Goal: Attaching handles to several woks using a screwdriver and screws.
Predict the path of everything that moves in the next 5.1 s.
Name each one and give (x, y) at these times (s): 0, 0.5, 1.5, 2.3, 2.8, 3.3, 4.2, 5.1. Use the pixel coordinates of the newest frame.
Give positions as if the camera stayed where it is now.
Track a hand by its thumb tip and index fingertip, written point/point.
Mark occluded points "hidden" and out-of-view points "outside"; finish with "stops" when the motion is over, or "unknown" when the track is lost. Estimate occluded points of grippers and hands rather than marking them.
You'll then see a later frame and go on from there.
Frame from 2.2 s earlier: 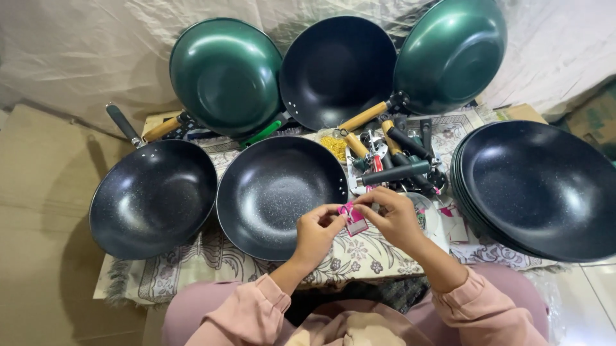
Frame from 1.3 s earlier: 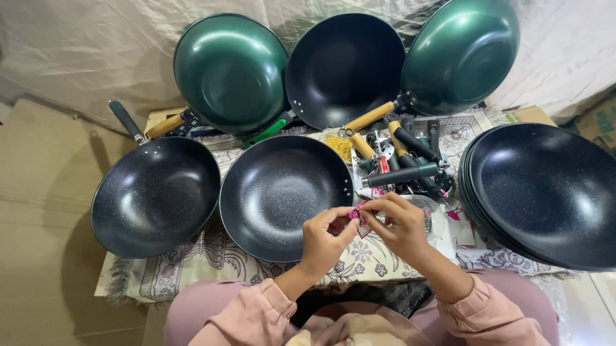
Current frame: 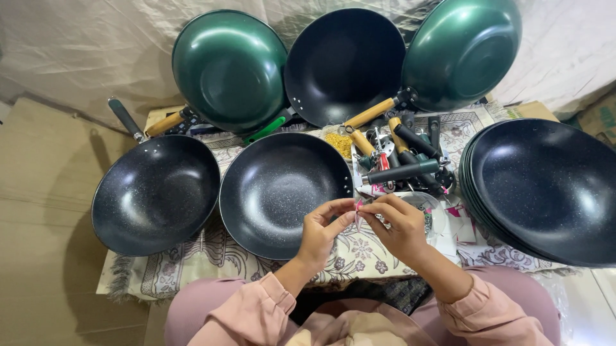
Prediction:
small pink and white tag with string: (358, 213) (359, 216) (359, 219) (352, 217) (352, 211) (354, 214) (347, 219) (344, 222)
left hand: (358, 215)/(357, 201) (361, 218)/(358, 210) (358, 217)/(356, 217) (351, 214)/(354, 218) (348, 216)/(346, 219) (350, 214)/(346, 218) (338, 207)/(339, 212) (321, 198)/(322, 200)

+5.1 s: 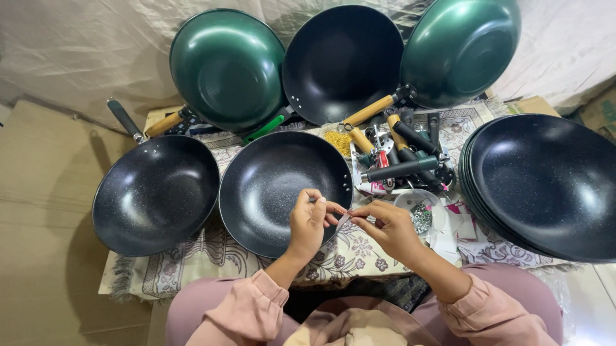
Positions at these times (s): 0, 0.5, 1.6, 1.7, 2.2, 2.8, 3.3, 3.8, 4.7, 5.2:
small pink and white tag with string: (343, 221) (342, 217) (338, 216) (337, 215) (341, 220) (341, 220) (342, 221) (363, 214) hidden hidden
left hand: (320, 198)/(321, 200) (315, 196)/(318, 198) (312, 196)/(315, 197) (313, 195)/(316, 197) (315, 197)/(317, 199) (316, 198)/(319, 199) (314, 196)/(318, 199) (349, 200)/(350, 203) (447, 160)/(443, 163) (438, 151)/(436, 151)
right hand: (355, 216)/(351, 213) (354, 217)/(350, 214) (355, 218)/(353, 213) (355, 218)/(353, 213) (355, 218)/(353, 215) (356, 218)/(353, 215) (357, 222)/(357, 217) (380, 217)/(384, 214) (450, 166)/(450, 163) (438, 168)/(436, 168)

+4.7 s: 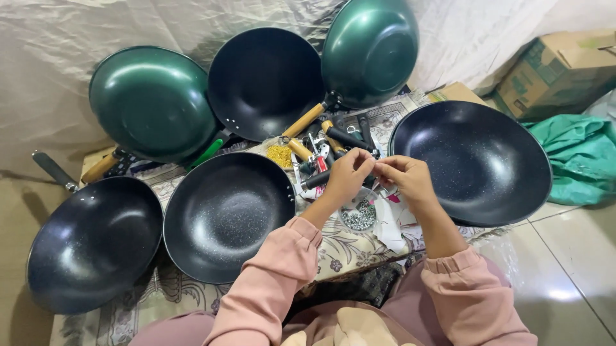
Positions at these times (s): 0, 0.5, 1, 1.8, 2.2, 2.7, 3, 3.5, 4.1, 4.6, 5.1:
small pink and white tag with string: hidden hidden hidden (369, 182) (369, 182) (369, 184) (368, 184) (368, 184) (370, 175) (373, 168) (373, 168)
left hand: (373, 161)/(370, 165) (366, 153)/(365, 153) (369, 155)/(371, 155) (369, 159)/(371, 153) (370, 162)/(369, 162) (370, 161)/(367, 163) (370, 161)/(368, 161) (371, 163)/(371, 162) (369, 157)/(370, 155) stops
right hand: (376, 166)/(376, 164) (373, 168)/(371, 168) (373, 165)/(373, 166) (373, 164)/(373, 165) (373, 166)/(373, 165) (372, 164)/(373, 168) (372, 165)/(372, 167) (373, 167)/(375, 165) (369, 170)/(373, 162) (376, 164)/(376, 149) (374, 159)/(374, 153)

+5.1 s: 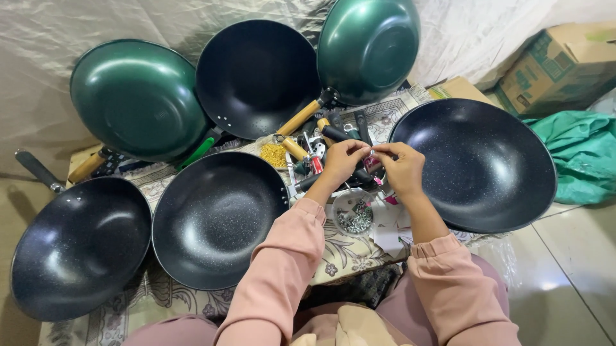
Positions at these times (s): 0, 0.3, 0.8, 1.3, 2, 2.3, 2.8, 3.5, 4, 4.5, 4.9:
left hand: (368, 151)/(369, 149) (369, 154)/(366, 139) (369, 157)/(368, 140) (369, 155)/(365, 136) (367, 155)/(361, 137) (367, 155)/(362, 138) (369, 154)/(369, 149) (367, 152)/(369, 153) (371, 156)/(372, 159) (371, 155)/(370, 162) (368, 153)/(360, 155)
right hand: (373, 156)/(373, 150) (374, 158)/(374, 137) (375, 163)/(373, 135) (373, 159)/(372, 152) (373, 157)/(373, 155) stops

